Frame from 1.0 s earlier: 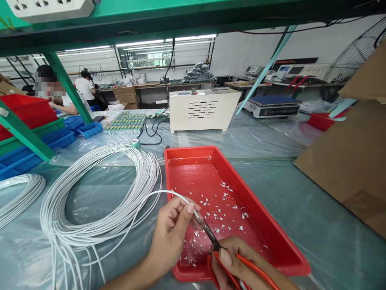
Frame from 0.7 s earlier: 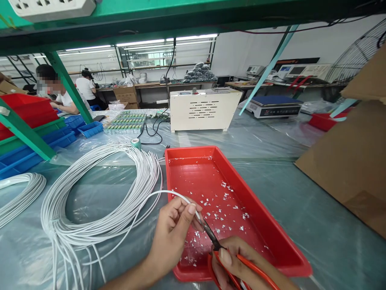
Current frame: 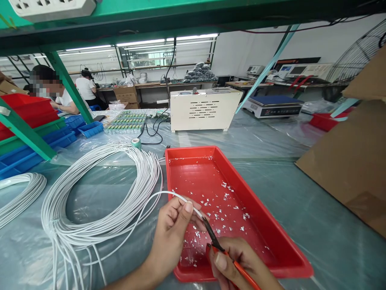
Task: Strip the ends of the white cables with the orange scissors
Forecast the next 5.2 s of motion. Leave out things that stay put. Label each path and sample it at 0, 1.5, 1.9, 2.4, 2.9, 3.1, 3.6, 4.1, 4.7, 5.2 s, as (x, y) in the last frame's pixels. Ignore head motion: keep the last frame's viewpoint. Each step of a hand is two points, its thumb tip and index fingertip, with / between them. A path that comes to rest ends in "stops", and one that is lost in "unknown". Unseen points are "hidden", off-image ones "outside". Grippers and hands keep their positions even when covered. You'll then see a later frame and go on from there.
orange-handled scissors: (221, 251) (233, 252) (239, 245) (239, 247) (252, 243) (251, 243) (243, 240) (243, 238) (245, 240) (241, 230)
single white cable: (162, 192) (169, 207) (167, 204) (167, 204) (165, 221) (166, 220) (165, 223) stops
left hand: (193, 202)/(201, 208) (215, 226)/(224, 240) (212, 218)/(222, 225) (206, 210)/(207, 223) (207, 218)/(214, 226) (211, 230)/(226, 222) (212, 232)/(218, 229) (209, 232)/(217, 231) (213, 230)/(220, 232) (215, 223)/(221, 228)
right hand: (210, 254)/(219, 279) (233, 256)/(230, 259) (223, 239)/(225, 245) (221, 232)/(217, 226) (234, 230)/(229, 229) (231, 229)/(226, 229) (217, 235)/(218, 224) (217, 233)/(218, 228) (219, 233)/(227, 236) (224, 224)/(224, 220)

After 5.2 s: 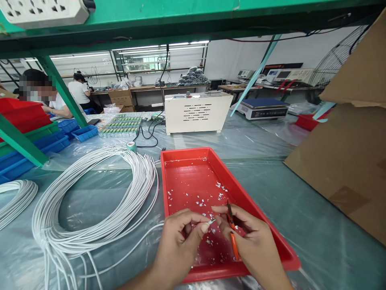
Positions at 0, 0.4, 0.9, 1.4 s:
orange-handled scissors: (232, 228) (238, 233) (237, 233) (234, 231)
left hand: (207, 223)/(213, 227) (205, 225)/(212, 226) (205, 228)/(212, 227) (206, 232)/(214, 233)
right hand: (217, 224)/(217, 219) (215, 225)/(213, 224) (211, 227)/(214, 229) (209, 230)/(216, 232)

